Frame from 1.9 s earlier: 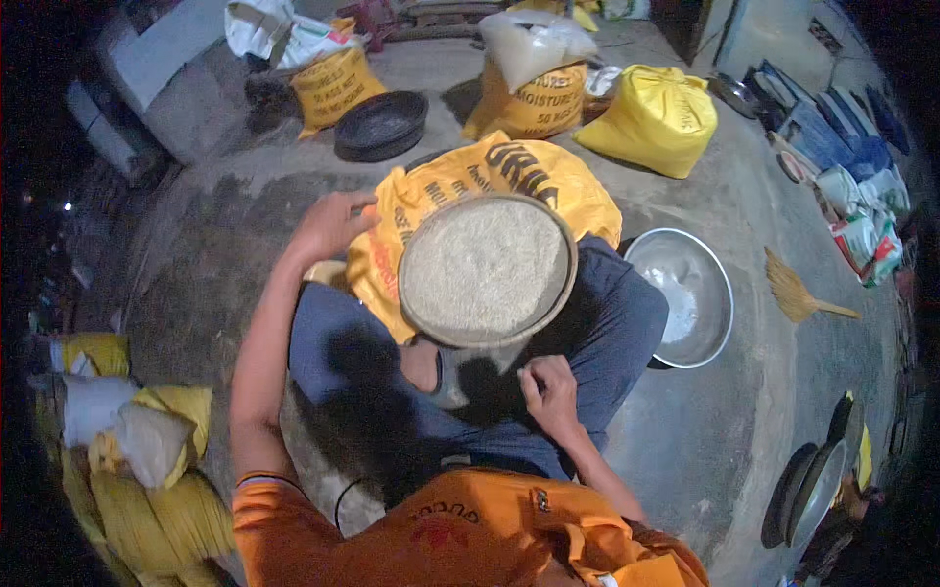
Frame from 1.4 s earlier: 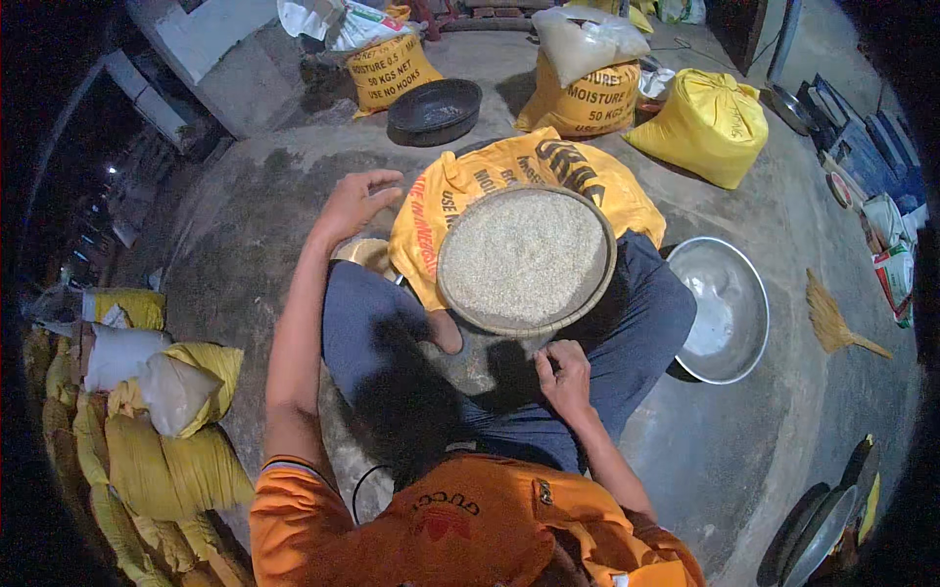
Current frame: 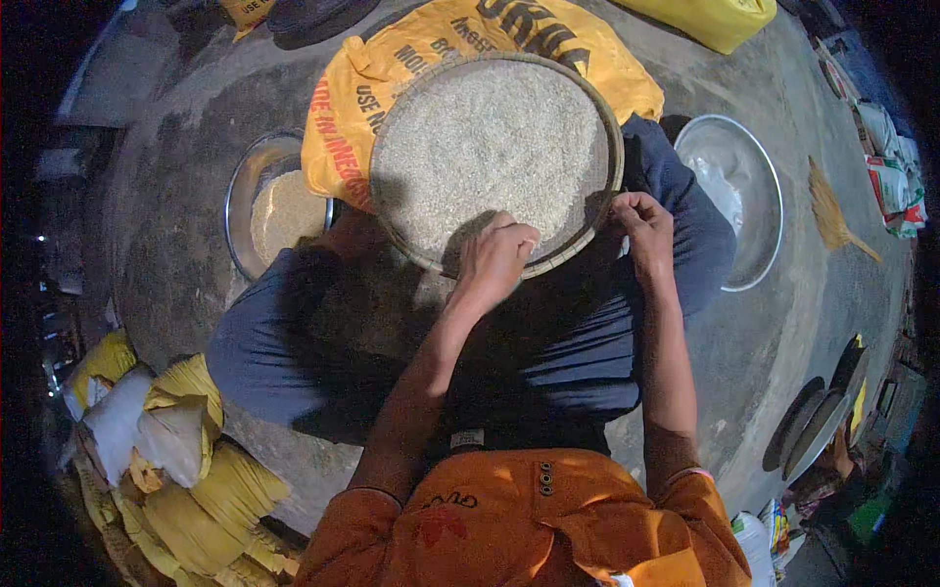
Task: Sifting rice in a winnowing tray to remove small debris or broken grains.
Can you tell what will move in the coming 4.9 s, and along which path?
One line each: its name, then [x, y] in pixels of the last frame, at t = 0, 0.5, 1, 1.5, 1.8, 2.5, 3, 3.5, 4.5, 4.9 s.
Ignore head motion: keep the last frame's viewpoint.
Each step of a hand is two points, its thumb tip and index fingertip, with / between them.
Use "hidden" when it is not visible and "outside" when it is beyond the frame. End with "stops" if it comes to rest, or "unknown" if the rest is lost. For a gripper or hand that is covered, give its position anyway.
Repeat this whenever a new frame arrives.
left hand: [528, 245]/[535, 238] [529, 246]/[531, 234] [524, 237]/[524, 237] [521, 237]/[522, 236] [529, 242]/[531, 242] [491, 157]/[491, 152] [494, 165]/[493, 155] [485, 159]/[483, 153] [477, 161]/[476, 160] [483, 182]/[478, 183]
right hand: [618, 204]/[613, 208] [618, 204]/[613, 207] [615, 202]/[611, 206] [613, 201]/[609, 207] [613, 202]/[611, 206] [538, 164]/[532, 156] [551, 158]/[548, 154] [554, 158]/[553, 154] [560, 147]/[561, 144] [544, 154]/[544, 146]

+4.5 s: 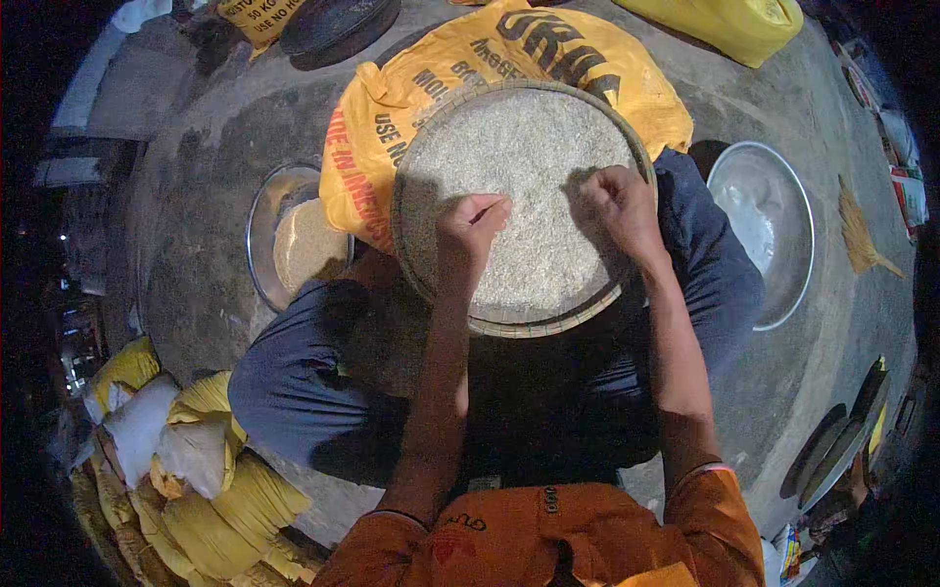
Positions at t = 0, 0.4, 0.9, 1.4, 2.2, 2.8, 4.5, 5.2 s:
left hand: [503, 206]/[501, 203] [508, 227]/[504, 226] [510, 227]/[508, 228] [518, 233]/[516, 231] [528, 232]/[525, 229] [523, 228]/[523, 226] [448, 187]/[447, 186] [464, 187]/[460, 179]
right hand: [589, 190]/[591, 186] [572, 195]/[572, 187] [599, 173]/[591, 181] [602, 171]/[589, 173] [609, 172]/[593, 172] [592, 182]/[595, 182] [647, 194]/[647, 212] [630, 197]/[632, 213]

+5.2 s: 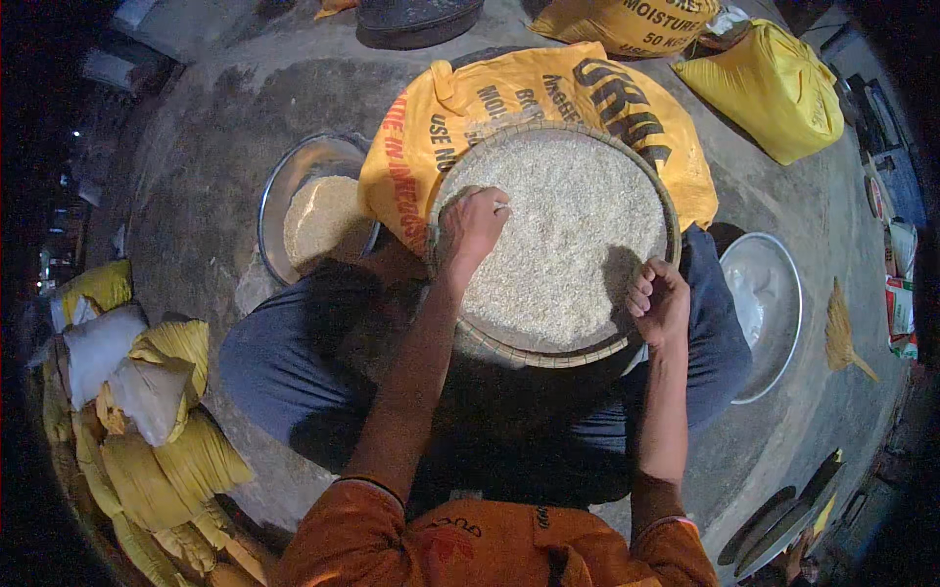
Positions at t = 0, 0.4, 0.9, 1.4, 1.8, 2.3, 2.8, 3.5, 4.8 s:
left hand: [504, 210]/[502, 201] [494, 210]/[489, 208] [515, 210]/[507, 212] [545, 241]/[547, 237] [544, 277]/[528, 237] [619, 254]/[611, 222] [518, 268]/[516, 262] [610, 198]/[608, 188] [556, 215]/[558, 213]
right hand: [657, 261]/[655, 275] [646, 262]/[643, 275] [627, 261]/[625, 274] [620, 259]/[613, 268] [651, 257]/[646, 269] [680, 258]/[676, 274] [681, 257]/[678, 270] [667, 258]/[663, 272] [615, 196]/[616, 192]

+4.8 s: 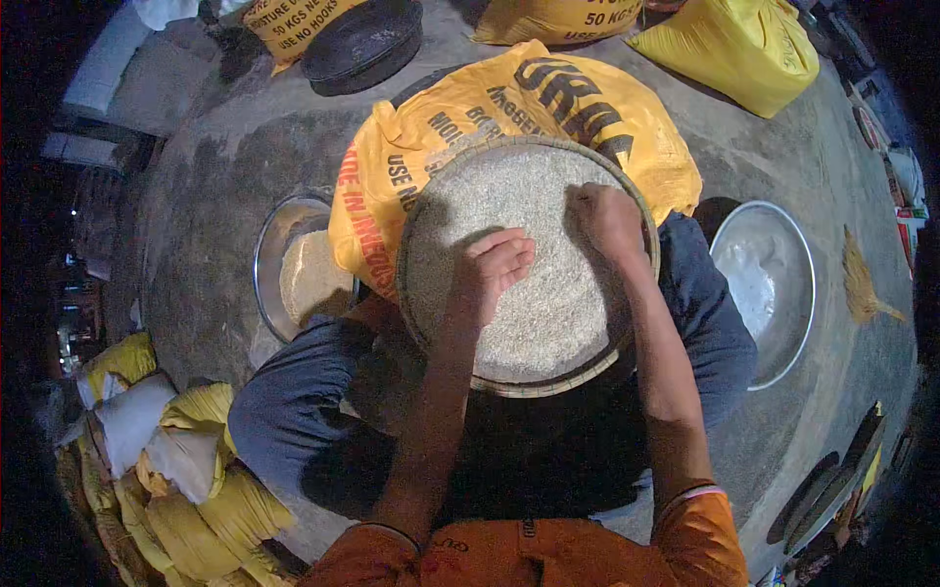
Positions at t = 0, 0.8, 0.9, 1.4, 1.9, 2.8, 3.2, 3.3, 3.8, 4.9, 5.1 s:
left hand: [516, 240]/[522, 234] [525, 262]/[522, 247] [522, 267]/[518, 248] [498, 270]/[503, 257] [492, 266]/[498, 256] [507, 274]/[510, 264] [510, 276]/[512, 264] [512, 276]/[514, 263] [592, 309]/[592, 295] [571, 202]/[572, 197] [571, 201]/[571, 197]
right hand: [582, 201]/[583, 195] [614, 199]/[610, 206] [609, 209]/[607, 217] [576, 244]/[579, 246] [558, 273]/[553, 268] [608, 226]/[603, 233] [628, 233]/[626, 238] [624, 239]/[621, 241] [600, 278]/[597, 280] [615, 289]/[615, 280] [608, 291]/[607, 282]

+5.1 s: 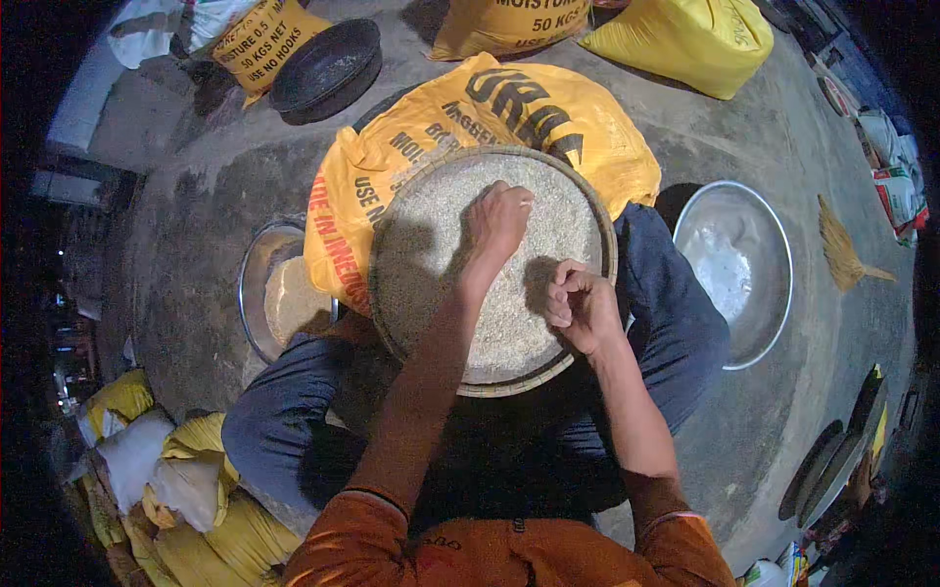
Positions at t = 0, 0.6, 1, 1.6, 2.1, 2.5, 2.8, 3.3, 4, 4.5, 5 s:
left hand: [527, 205]/[527, 201] [493, 237]/[487, 242] [522, 258]/[514, 244] [471, 260]/[469, 242] [525, 265]/[527, 258] [523, 262]/[521, 258] [490, 253]/[490, 250] [473, 253]/[474, 259] [502, 212]/[501, 211] [483, 216]/[478, 218] [485, 237]/[491, 256]
right hand: [565, 286]/[564, 278] [591, 276]/[590, 267] [602, 269]/[601, 260] [603, 268]/[601, 257] [602, 266]/[601, 260] [597, 270]/[597, 261] [593, 269]/[592, 261] [574, 274]/[570, 264] [563, 258]/[563, 278] stops

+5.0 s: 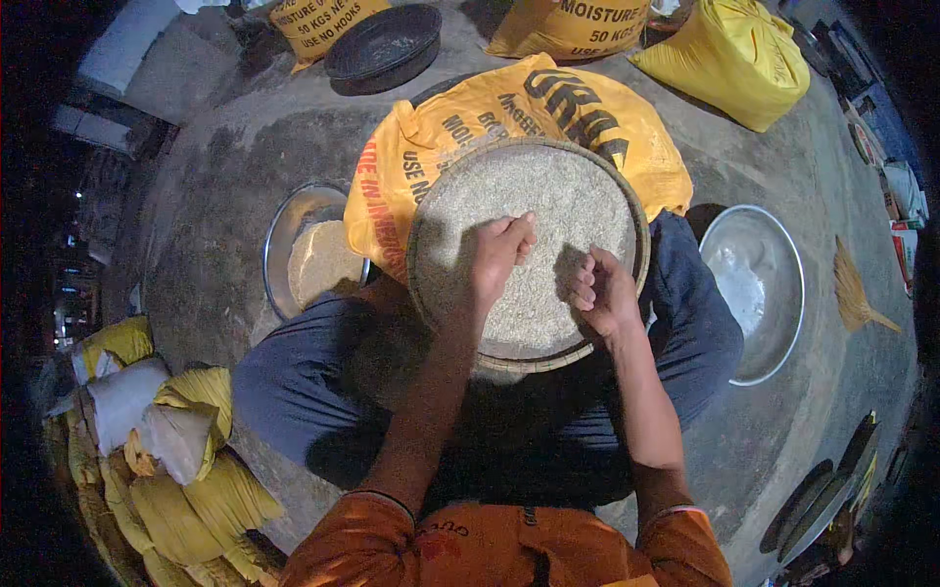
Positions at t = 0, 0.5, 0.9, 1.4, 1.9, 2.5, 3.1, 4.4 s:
left hand: [528, 218]/[530, 238] [557, 241]/[567, 255] [560, 280]/[555, 255] [491, 273]/[464, 234] [561, 226]/[578, 210] [452, 241]/[443, 221] [517, 223]/[515, 215] [531, 285]/[527, 281]
right hand: [594, 246]/[593, 265] [591, 246]/[591, 264] [594, 248]/[589, 256] [626, 242]/[625, 259] stops

